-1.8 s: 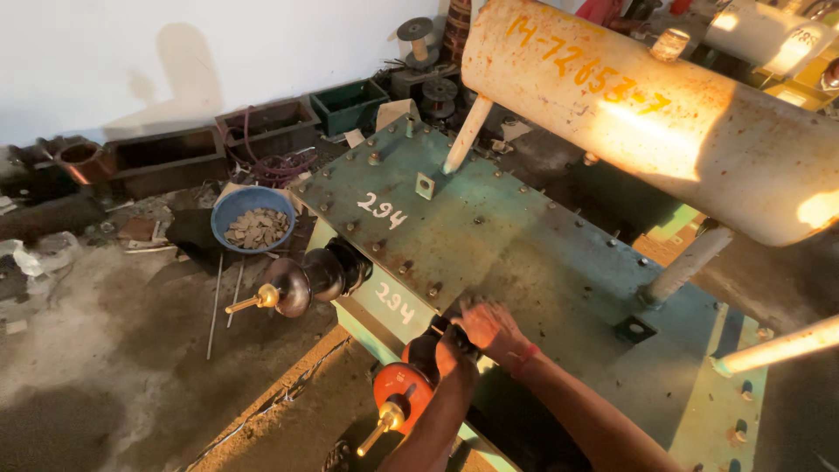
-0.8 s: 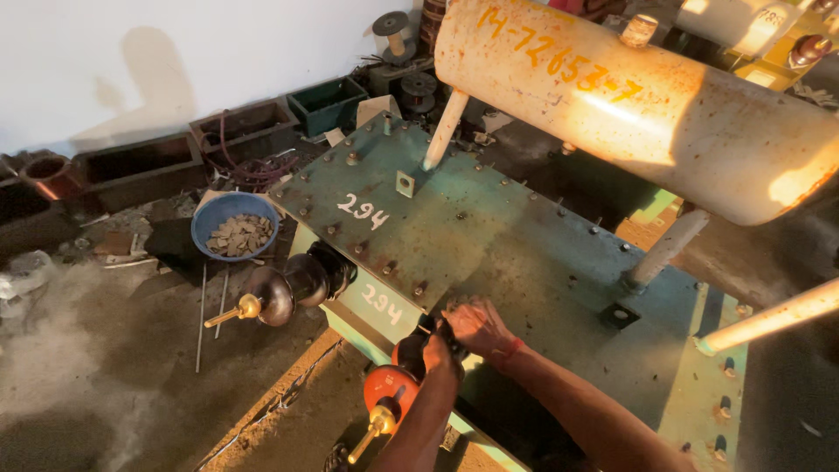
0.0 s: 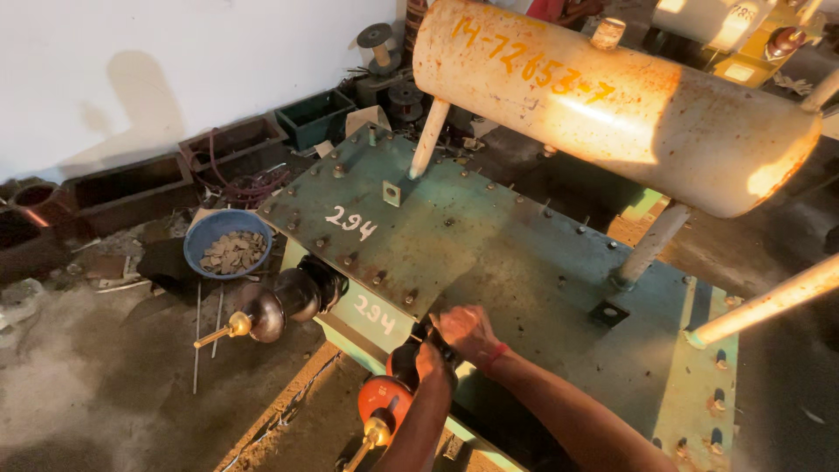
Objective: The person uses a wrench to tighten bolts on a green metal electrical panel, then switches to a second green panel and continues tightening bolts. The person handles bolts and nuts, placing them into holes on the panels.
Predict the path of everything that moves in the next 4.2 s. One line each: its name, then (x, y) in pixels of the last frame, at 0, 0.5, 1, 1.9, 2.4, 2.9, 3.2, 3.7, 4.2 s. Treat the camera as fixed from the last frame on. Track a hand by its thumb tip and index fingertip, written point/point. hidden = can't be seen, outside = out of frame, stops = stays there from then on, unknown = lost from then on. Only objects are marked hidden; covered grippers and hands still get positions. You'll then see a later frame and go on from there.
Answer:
right hand: (432, 331)/(438, 325) (436, 326)/(443, 311) (434, 329)/(439, 304) (445, 333)/(444, 316) (447, 325)/(441, 303) (439, 325)/(430, 314) (448, 324)/(440, 308) (440, 323)/(432, 313) (449, 325)/(444, 306)

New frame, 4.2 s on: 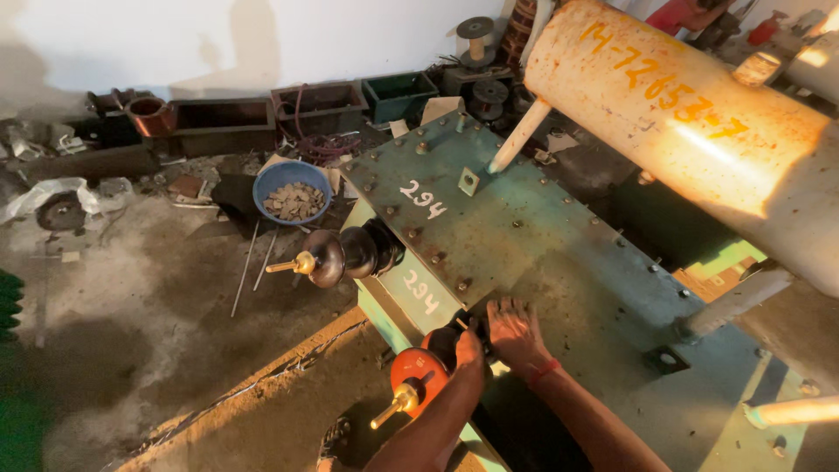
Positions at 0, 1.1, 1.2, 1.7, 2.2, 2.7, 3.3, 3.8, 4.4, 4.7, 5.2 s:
left hand: (473, 312)/(486, 329) (458, 323)/(465, 325) (413, 275)/(422, 268) (388, 202)/(404, 218) (396, 205)/(405, 217) (401, 244)/(411, 250) (419, 245)/(423, 252) (410, 238)/(419, 238) stops
right hand: (497, 326)/(498, 305) (496, 302)/(507, 312) (495, 283)/(505, 300) (397, 199)/(409, 201) (395, 196)/(406, 200) (403, 195)/(414, 210) (402, 209)/(407, 204) (401, 204)/(410, 207) (406, 209)/(415, 212) (402, 207)/(410, 206) (399, 201)/(407, 202)

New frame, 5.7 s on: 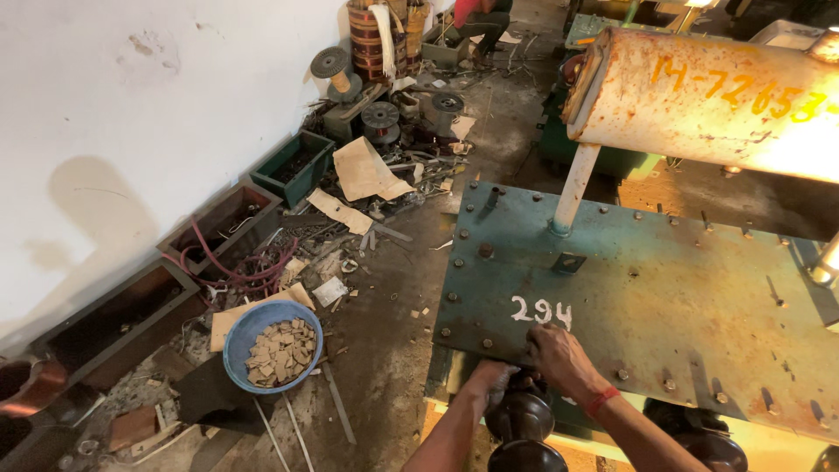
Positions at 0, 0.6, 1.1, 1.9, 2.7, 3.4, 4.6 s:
left hand: (525, 364)/(531, 359) (518, 358)/(524, 348) (511, 361)/(517, 353) (502, 350)/(513, 349) (504, 334)/(515, 339) (513, 335)/(519, 346) outside
right hand: (531, 344)/(534, 340) (538, 353)/(540, 347) (535, 357)/(529, 342) (530, 347)/(534, 346) (528, 350)/(521, 339) (523, 333)/(536, 343) (505, 346)/(520, 344)

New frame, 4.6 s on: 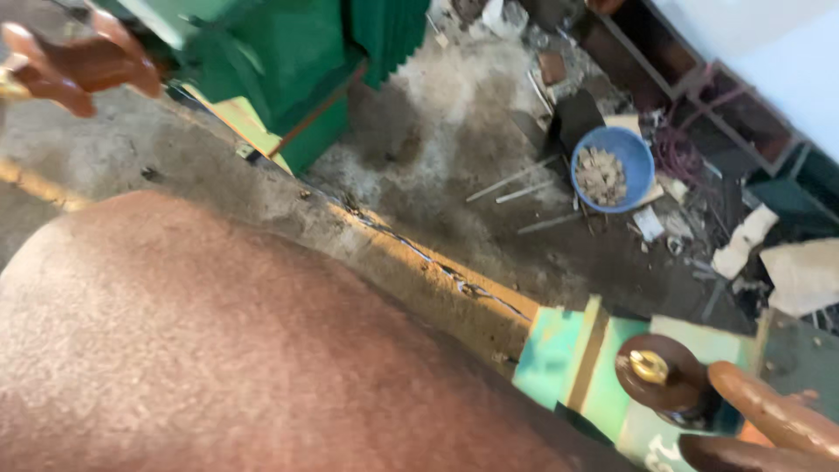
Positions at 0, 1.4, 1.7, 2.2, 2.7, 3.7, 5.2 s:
handful of dark metal nuts: hidden outside (288, 25) (298, 29) (297, 17) (294, 26) hidden
left hand: (690, 350)/(709, 344) (269, 61)/(222, 22) (278, 56)/outside (288, 26)/outside (292, 39)/outside outside (353, 122)/(333, 134)
right hand: (749, 360)/(741, 382) (292, 48)/outside (299, 64)/outside (317, 42)/(312, 4) (299, 55)/(311, 10) outside (356, 145)/(354, 137)

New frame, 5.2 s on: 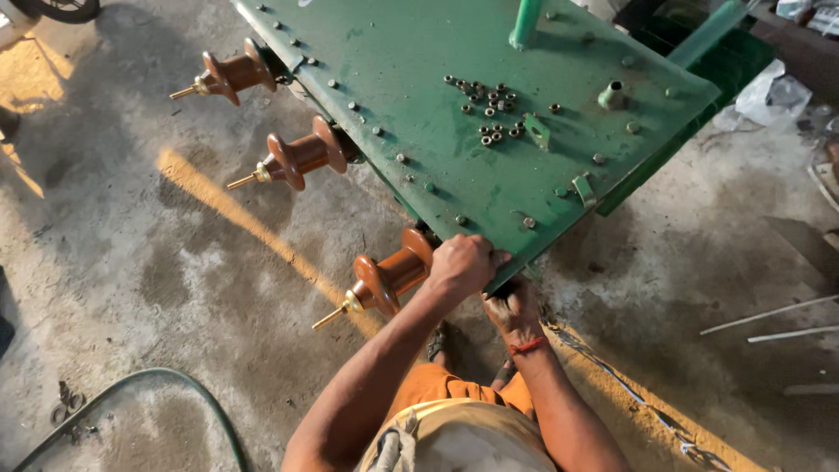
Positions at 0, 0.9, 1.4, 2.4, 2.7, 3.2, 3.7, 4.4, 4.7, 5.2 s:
handful of dark metal nuts: hidden hidden hidden hidden hidden hidden hidden (488, 350) (483, 357) (551, 294)
left hand: (507, 256)/(485, 259) (520, 281)/(502, 271) (523, 276)/(517, 266) (512, 294)/(499, 287) (508, 284)/(489, 273) (505, 277)/(487, 265) (506, 281)/(487, 268) (496, 317)/(510, 314) (495, 329)/(513, 332) (531, 260)/(512, 272)
right hand: (509, 264)/(508, 255) (535, 266)/(526, 259) (535, 271)/(530, 265) (480, 309)/(492, 292) (474, 299)/(483, 277) (473, 288)/(482, 270) (486, 281)/(489, 274) (498, 327)/(495, 320) (509, 340)/(510, 337) (550, 258)/(538, 255)

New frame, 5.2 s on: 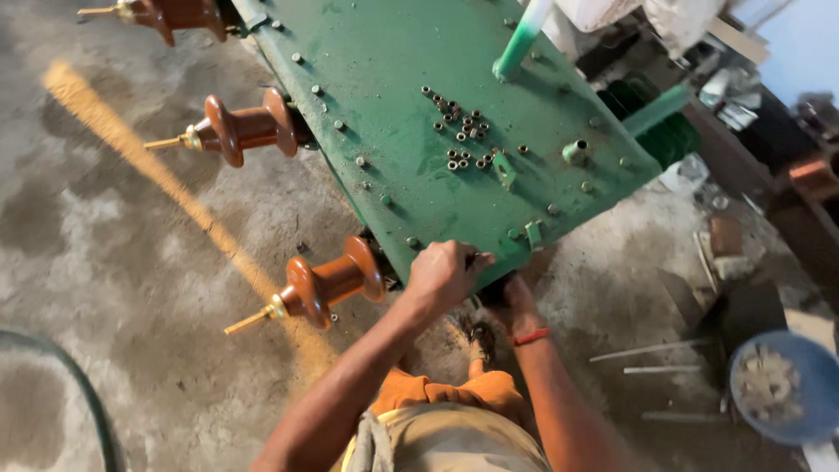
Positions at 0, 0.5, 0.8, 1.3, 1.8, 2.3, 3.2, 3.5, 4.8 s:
handful of dark metal nuts: (492, 295) (505, 278) (506, 286) (515, 285) (517, 287) (516, 286) (525, 299) stops
left hand: (490, 263)/(468, 270) (507, 256)/(502, 254) (511, 258)/(500, 257) (515, 261)/(501, 259) (512, 268)/(504, 261) (510, 266)/(504, 257) (515, 273)/(510, 263) stops
right hand: (497, 261)/(486, 256) (514, 245)/(496, 244) (516, 244)/(498, 243) (514, 244)/(501, 246) (512, 265)/(507, 258) (503, 288)/(504, 272) (513, 277)/(508, 268) (524, 260)/(515, 263) (511, 279)/(508, 274)

